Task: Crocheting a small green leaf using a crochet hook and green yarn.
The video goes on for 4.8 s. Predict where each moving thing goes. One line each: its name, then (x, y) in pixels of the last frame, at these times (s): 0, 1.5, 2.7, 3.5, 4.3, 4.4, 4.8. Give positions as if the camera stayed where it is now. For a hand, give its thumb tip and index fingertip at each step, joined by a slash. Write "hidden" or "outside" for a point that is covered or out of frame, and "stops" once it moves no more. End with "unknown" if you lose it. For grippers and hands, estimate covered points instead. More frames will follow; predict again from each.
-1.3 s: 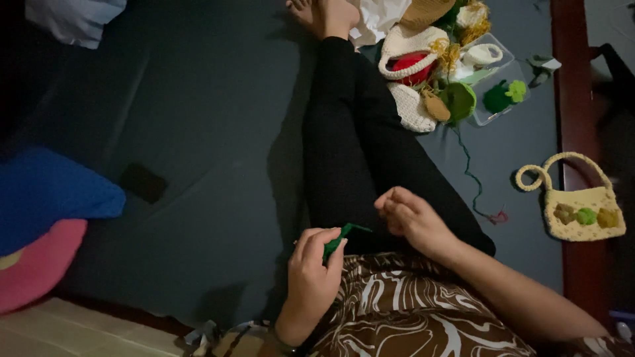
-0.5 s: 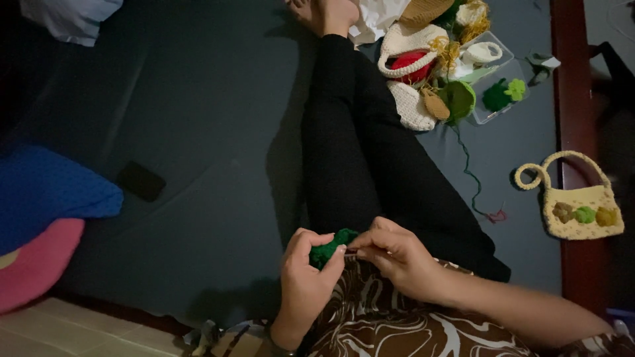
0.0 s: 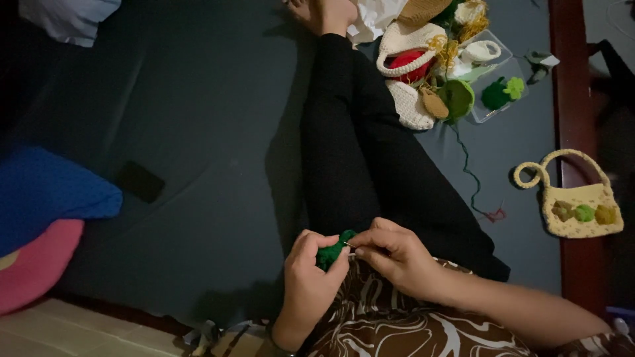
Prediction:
dark green crocheted leaf with yarn tail: (332, 251) (348, 251) (348, 246) (350, 247) (350, 262) stops
metal yarn needle: (348, 245) (358, 247) (356, 246) (357, 246) (375, 222) (378, 218) (451, 170)
left hand: (346, 254)/(333, 242) (357, 257)/(346, 244) (348, 257)/(349, 244) (351, 256)/(348, 245) (347, 265)/(352, 254) (347, 266)/(351, 254) (349, 263)/(347, 254)
right hand: (361, 252)/(350, 246) (364, 250)/(360, 248) (364, 249)/(357, 248) (364, 248)/(359, 249) (367, 229)/(367, 231) (385, 202)/(384, 208) (492, 122)/(490, 128)

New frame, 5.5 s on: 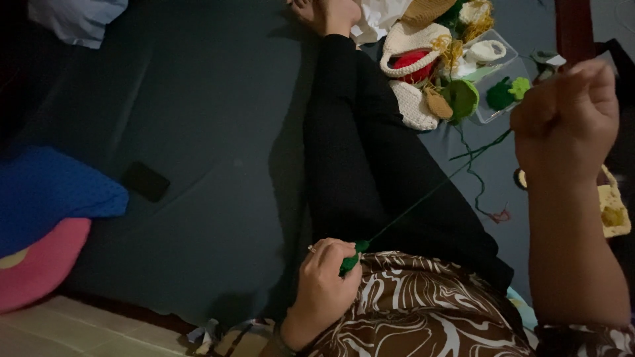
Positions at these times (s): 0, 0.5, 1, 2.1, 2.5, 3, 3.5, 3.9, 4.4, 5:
dark green crocheted leaf with yarn tail: (350, 260) (344, 252) (337, 251) (340, 253) (339, 253) (338, 253) (342, 254) (350, 253) (359, 250) (359, 250)
left hand: (355, 263)/(351, 256) (355, 255)/(344, 246) (355, 255)/(338, 247) (357, 257)/(340, 247) (358, 257)/(340, 247) (357, 258)/(339, 248) (358, 258)/(343, 247) (360, 259)/(348, 245) (357, 264)/(357, 248) (360, 264)/(365, 255)
right hand: (587, 77)/(571, 82) (433, 178)/(421, 179) (372, 254)/(359, 250) stops

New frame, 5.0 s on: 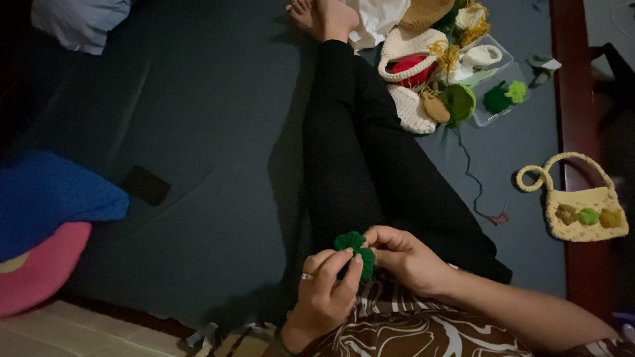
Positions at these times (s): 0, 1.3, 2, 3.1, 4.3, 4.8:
dark green crocheted leaf with yarn tail: (356, 253) (349, 256) (355, 258) (360, 272) (355, 259) (343, 250)
left hand: (357, 267)/(362, 258) (352, 264)/(346, 250) (352, 267)/(351, 235) (359, 286)/(364, 243) (362, 276)/(353, 266) (347, 263)/(337, 247)
right hand: (367, 254)/(360, 255) (365, 243)/(357, 250) (398, 203)/(396, 211) (435, 152)/(440, 152) (372, 253)/(369, 252) (385, 228)/(377, 218)

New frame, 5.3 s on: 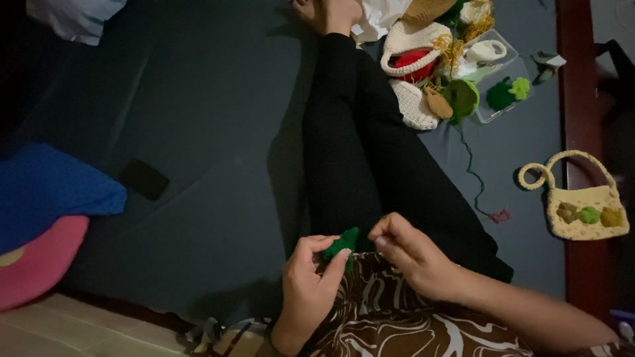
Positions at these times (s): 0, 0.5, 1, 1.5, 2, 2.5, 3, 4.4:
dark green crocheted leaf with yarn tail: (340, 245) (342, 248) (340, 249) (320, 241) (327, 243) (324, 242) (332, 253) (334, 248)
metal yarn needle: (370, 241) (357, 252) (409, 202) hidden hidden hidden hidden (346, 254)
left hand: (347, 257)/(331, 243) (346, 260)/(334, 248) (348, 258)/(334, 249) (326, 249)/(310, 242) (330, 255)/(317, 244) (326, 254)/(312, 242) (328, 260)/(313, 252) (338, 262)/(322, 251)
right hand: (380, 242)/(373, 241) (370, 257)/(360, 254) (419, 210)/(411, 199) (495, 186)/(496, 174) (377, 235)/(371, 234) (393, 215)/(390, 208) (375, 199)/(373, 199) (359, 257)/(350, 255)

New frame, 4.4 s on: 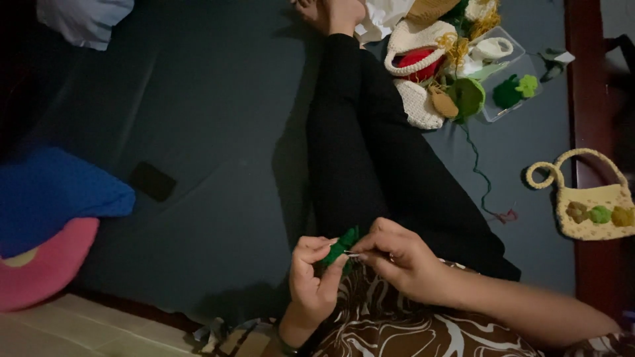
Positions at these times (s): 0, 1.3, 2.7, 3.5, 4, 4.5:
dark green crocheted leaf with yarn tail: (339, 248) (340, 255) (355, 245) (358, 261) (369, 270) (369, 280)
left hand: (344, 261)/(327, 250) (343, 261)/(330, 256) (361, 269)/(360, 268) (357, 263)/(352, 252) (364, 276)/(353, 268) (367, 283)/(355, 272)
right hand: (365, 256)/(356, 255) (362, 255)/(357, 257) (368, 256)/(363, 257) (366, 241)/(356, 241) (407, 147)/(409, 151) (425, 139)/(429, 143)

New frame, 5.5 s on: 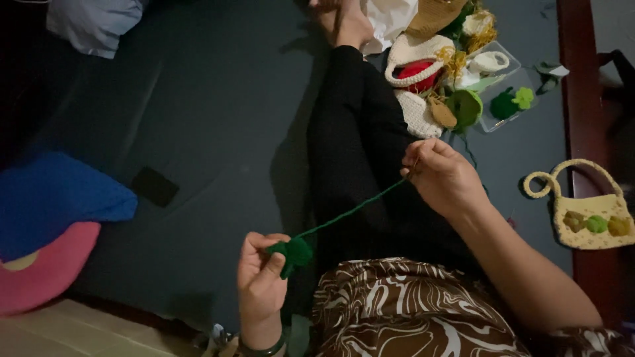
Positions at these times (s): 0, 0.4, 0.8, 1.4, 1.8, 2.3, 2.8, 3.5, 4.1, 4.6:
dark green crocheted leaf with yarn tail: (293, 254) (289, 252) (293, 252) (304, 251) (321, 247) (342, 263) (350, 263) (336, 247) (347, 263) (340, 254)
metal yarn needle: (414, 166) (417, 161) (413, 163) (410, 162) (402, 178) hidden hidden (284, 265) hidden hidden
left hand: (281, 256)/(274, 246) (275, 253)/(268, 244) (280, 253)/(274, 245) (296, 254)/(288, 241) (322, 259)/(312, 239) (338, 265)/(333, 255) (343, 268)/(333, 240) (334, 264)/(326, 260) (337, 270)/(335, 262) (330, 256)/(328, 249)
right hand: (424, 150)/(423, 153) (422, 153)/(418, 138) (418, 156)/(417, 140) (416, 156)/(409, 143) (418, 158)/(413, 162) (355, 259)/(352, 256) (360, 255)/(359, 253) (362, 272)/(363, 273) (367, 238)/(372, 248) (363, 239)/(361, 245)

